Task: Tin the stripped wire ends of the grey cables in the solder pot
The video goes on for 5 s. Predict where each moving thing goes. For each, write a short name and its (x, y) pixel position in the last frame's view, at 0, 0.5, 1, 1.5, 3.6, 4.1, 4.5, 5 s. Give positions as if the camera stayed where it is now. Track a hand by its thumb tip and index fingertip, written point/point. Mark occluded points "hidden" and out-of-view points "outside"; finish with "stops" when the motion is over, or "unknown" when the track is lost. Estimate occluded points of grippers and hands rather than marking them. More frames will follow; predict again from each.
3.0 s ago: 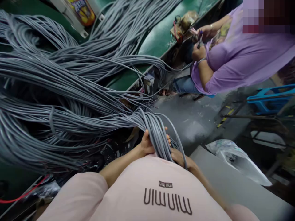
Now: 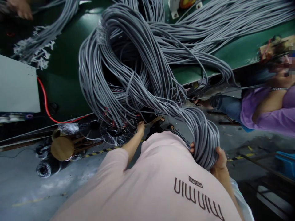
long looped bundle of grey cables: (136, 86) (133, 83) (130, 82) (133, 81) (170, 54) (171, 60) (179, 61) (190, 68)
left hand: (144, 119)/(146, 121) (156, 108)/(160, 105) (154, 110)/(160, 109) (158, 93)/(158, 91) unknown
right hand: (215, 147)/(193, 142) (212, 146)/(191, 145) (206, 152)/(195, 152) (202, 152)/(193, 149) (192, 147)/(184, 141) (187, 146)/(182, 145) (187, 144)/(182, 141) (190, 143)/(186, 141)

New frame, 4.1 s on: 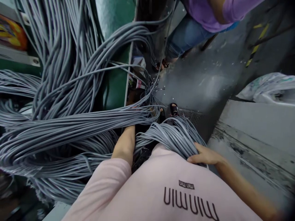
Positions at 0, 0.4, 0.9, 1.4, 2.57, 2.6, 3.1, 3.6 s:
long looped bundle of grey cables: (78, 126) (81, 123) (91, 125) (63, 123) (25, 176) (25, 176) (23, 148) (25, 156)
right hand: (188, 160)/(185, 155) (186, 161)/(181, 154) (186, 163)/(183, 156) (191, 161)/(185, 155) (147, 93)/(141, 92) (147, 93)/(141, 92) (167, 84)/(155, 78) (172, 83)/(169, 74)

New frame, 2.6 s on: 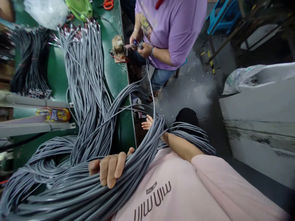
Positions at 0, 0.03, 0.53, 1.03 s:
long looped bundle of grey cables: (88, 190) (87, 190) (85, 171) (81, 183)
left hand: (93, 165)/(102, 185) (92, 165)/(100, 185) (102, 139)/(106, 156) (101, 147)/(112, 164)
right hand: (147, 117)/(143, 119) (147, 117)/(143, 119) (156, 107)/(149, 107) (158, 105)/(156, 101)

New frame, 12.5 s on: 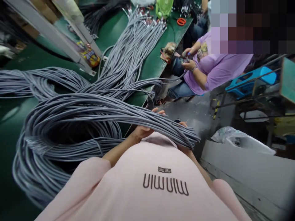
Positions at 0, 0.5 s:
long looped bundle of grey cables: (83, 107) (51, 118)
left hand: (151, 128)/(156, 112) (146, 152)/(157, 132)

